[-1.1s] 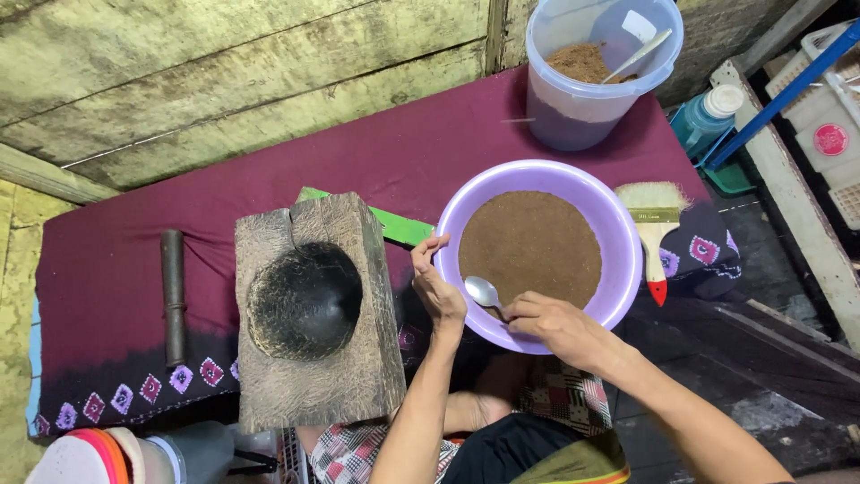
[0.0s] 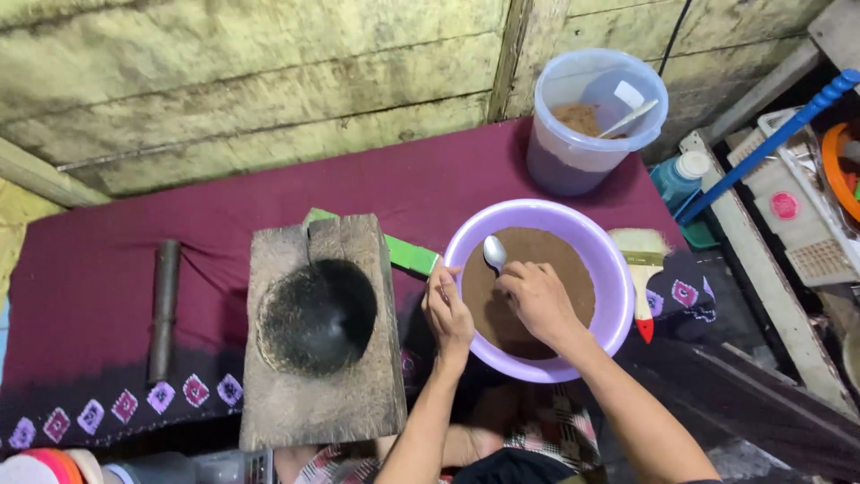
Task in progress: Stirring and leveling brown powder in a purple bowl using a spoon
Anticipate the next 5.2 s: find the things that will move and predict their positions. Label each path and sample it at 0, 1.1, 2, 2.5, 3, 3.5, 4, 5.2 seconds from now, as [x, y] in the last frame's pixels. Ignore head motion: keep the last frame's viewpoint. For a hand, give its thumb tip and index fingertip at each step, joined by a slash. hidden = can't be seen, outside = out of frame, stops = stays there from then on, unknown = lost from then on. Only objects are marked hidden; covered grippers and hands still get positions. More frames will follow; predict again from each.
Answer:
metal spoon: [496, 258] [511, 252] [517, 254] [518, 250] [524, 255] [542, 253] [551, 252] [524, 268]
left hand: [443, 276]/[460, 272] [452, 274]/[463, 277] [455, 275]/[462, 278] [458, 276]/[461, 280] [459, 277]/[460, 281] stops
right hand: [507, 287]/[506, 296] [518, 280]/[522, 296] [526, 282]/[524, 295] [525, 278]/[524, 290] [530, 283]/[527, 291] [545, 283]/[539, 289] [555, 279]/[542, 284] [532, 312]/[522, 312]

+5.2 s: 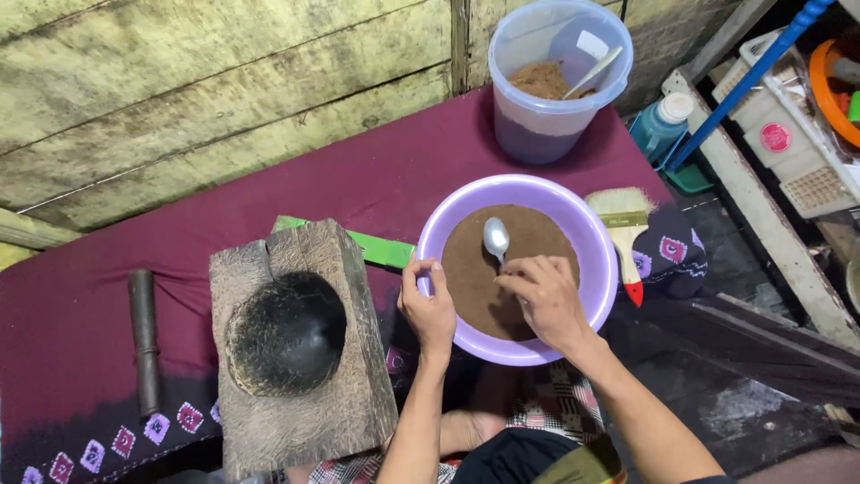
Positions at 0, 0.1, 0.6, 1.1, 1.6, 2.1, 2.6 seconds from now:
metal spoon: [497, 243] [492, 258] [517, 248] [518, 226] [525, 231] [537, 240] [516, 250]
right hand: [510, 287]/[501, 289] [512, 299]/[504, 303] [523, 291]/[510, 291] [527, 260]/[516, 260] [525, 261]/[520, 262] [537, 272]/[526, 268] [524, 288]/[508, 277]

